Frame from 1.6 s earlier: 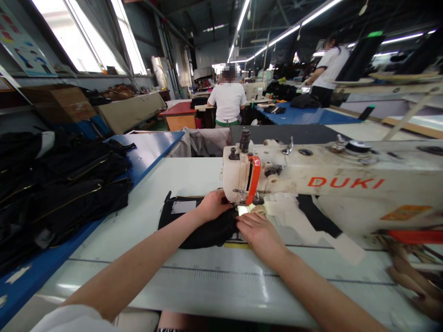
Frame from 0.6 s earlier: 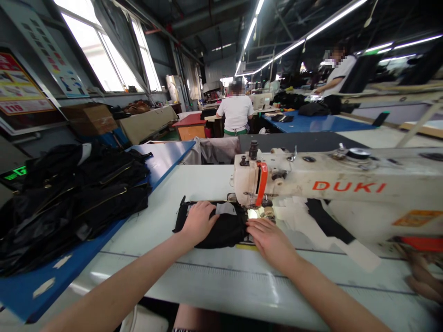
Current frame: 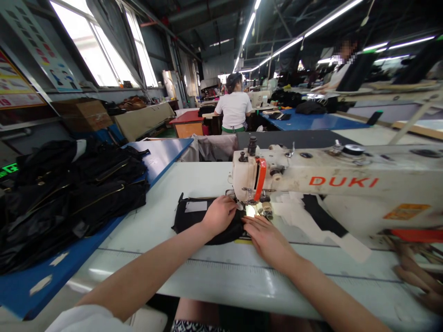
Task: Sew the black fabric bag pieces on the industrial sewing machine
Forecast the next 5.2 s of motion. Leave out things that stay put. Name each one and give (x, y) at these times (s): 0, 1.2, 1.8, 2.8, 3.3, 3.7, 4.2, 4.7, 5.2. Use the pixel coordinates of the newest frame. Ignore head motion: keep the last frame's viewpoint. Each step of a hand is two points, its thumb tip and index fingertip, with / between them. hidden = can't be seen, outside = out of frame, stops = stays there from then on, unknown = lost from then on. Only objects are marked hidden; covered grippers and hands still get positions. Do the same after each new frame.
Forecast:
black fabric bag piece with white labels: (204, 223) (208, 222) (207, 221) (206, 221) (205, 222) (203, 223) (203, 222) (204, 221) (208, 215)
left hand: (235, 208)/(239, 210) (243, 220)/(242, 221) (242, 221)/(244, 220) (242, 222)/(244, 223) (240, 232)/(246, 225) (240, 233)/(246, 222) (240, 233)/(247, 222) (237, 232)/(246, 225) (236, 224)/(245, 218)
right hand: (252, 232)/(242, 231) (252, 242)/(239, 234) (252, 241)/(240, 234) (252, 248)/(240, 241) (258, 229)/(249, 231) (254, 228)/(247, 228) (254, 229)/(247, 229) (253, 229)/(247, 229) (253, 224)/(248, 223)

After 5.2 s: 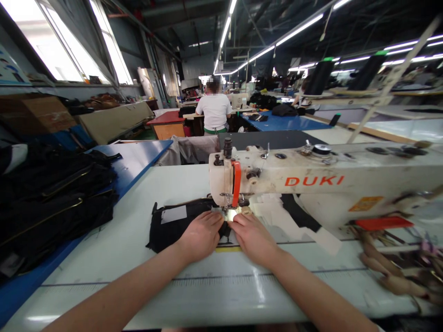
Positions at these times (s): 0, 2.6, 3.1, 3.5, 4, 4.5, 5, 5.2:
black fabric bag piece with white labels: (186, 225) outside outside outside outside outside outside outside
left hand: (217, 231)/(226, 223) outside outside outside outside outside outside outside/(175, 324)

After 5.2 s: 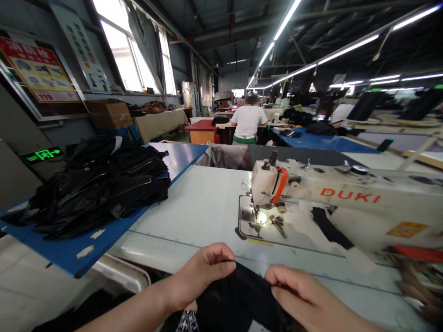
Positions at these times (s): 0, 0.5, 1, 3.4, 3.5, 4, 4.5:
black fabric bag piece with white labels: (239, 300) (186, 219) (215, 221) (224, 210) stops
left hand: (238, 267)/(233, 266) (221, 207)/(223, 210) (252, 222)/(252, 221) (250, 208)/(252, 202) (248, 216)/(248, 208) (240, 220)/(242, 222) (259, 225)/(259, 222)
right hand: (270, 290)/(280, 304) (214, 234)/(213, 235) (253, 241)/(254, 242) (264, 233)/(257, 231) (264, 234)/(257, 232) (264, 236)/(256, 232) (266, 238)/(257, 233)

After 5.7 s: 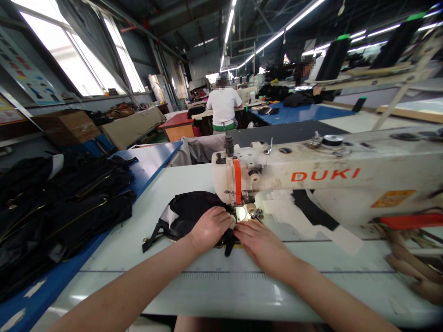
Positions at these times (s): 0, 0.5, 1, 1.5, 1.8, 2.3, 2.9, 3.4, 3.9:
left hand: (234, 226)/(234, 224) (234, 226)/(238, 222) (233, 227)/(239, 223) (231, 227)/(238, 222) (229, 228)/(238, 223) (226, 227)/(235, 224) (226, 224)/(234, 221) (227, 224)/(236, 219) (229, 215)/(234, 214)
right hand: (241, 242)/(231, 236) (242, 241)/(231, 236) (241, 241)/(231, 235) (245, 229)/(239, 230) (240, 229)/(236, 232) (239, 231)/(233, 230) (239, 227)/(234, 226) stops

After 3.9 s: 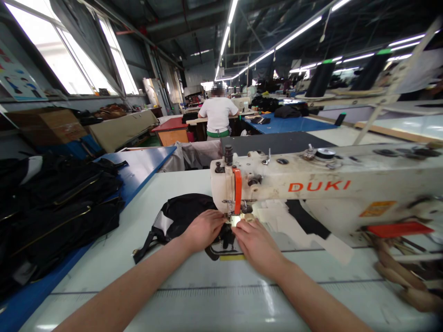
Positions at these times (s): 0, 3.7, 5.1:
black fabric bag piece with gold zipper: (73, 221) outside outside
left hand: (225, 225)/(230, 223) outside/(38, 230) outside/(162, 293)
right hand: (237, 236)/(233, 235) (218, 292)/(216, 249) (172, 316)/(180, 287)

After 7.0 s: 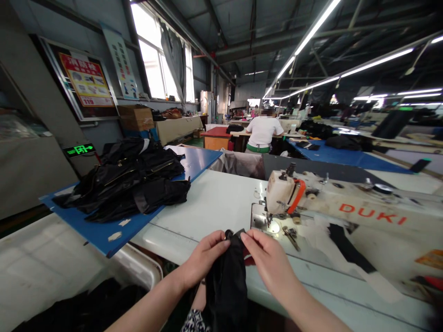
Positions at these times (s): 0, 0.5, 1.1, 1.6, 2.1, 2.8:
black fabric bag piece with gold zipper: (227, 281) (200, 236) (222, 229) (221, 234) stops
left hand: (231, 241)/(229, 249) (224, 213)/(221, 216) (254, 227)/(254, 231) stops
right hand: (239, 233)/(241, 249) (252, 257)/(247, 258) (367, 259)/(360, 253) (354, 254)/(352, 257) (342, 252)/(339, 253) unknown

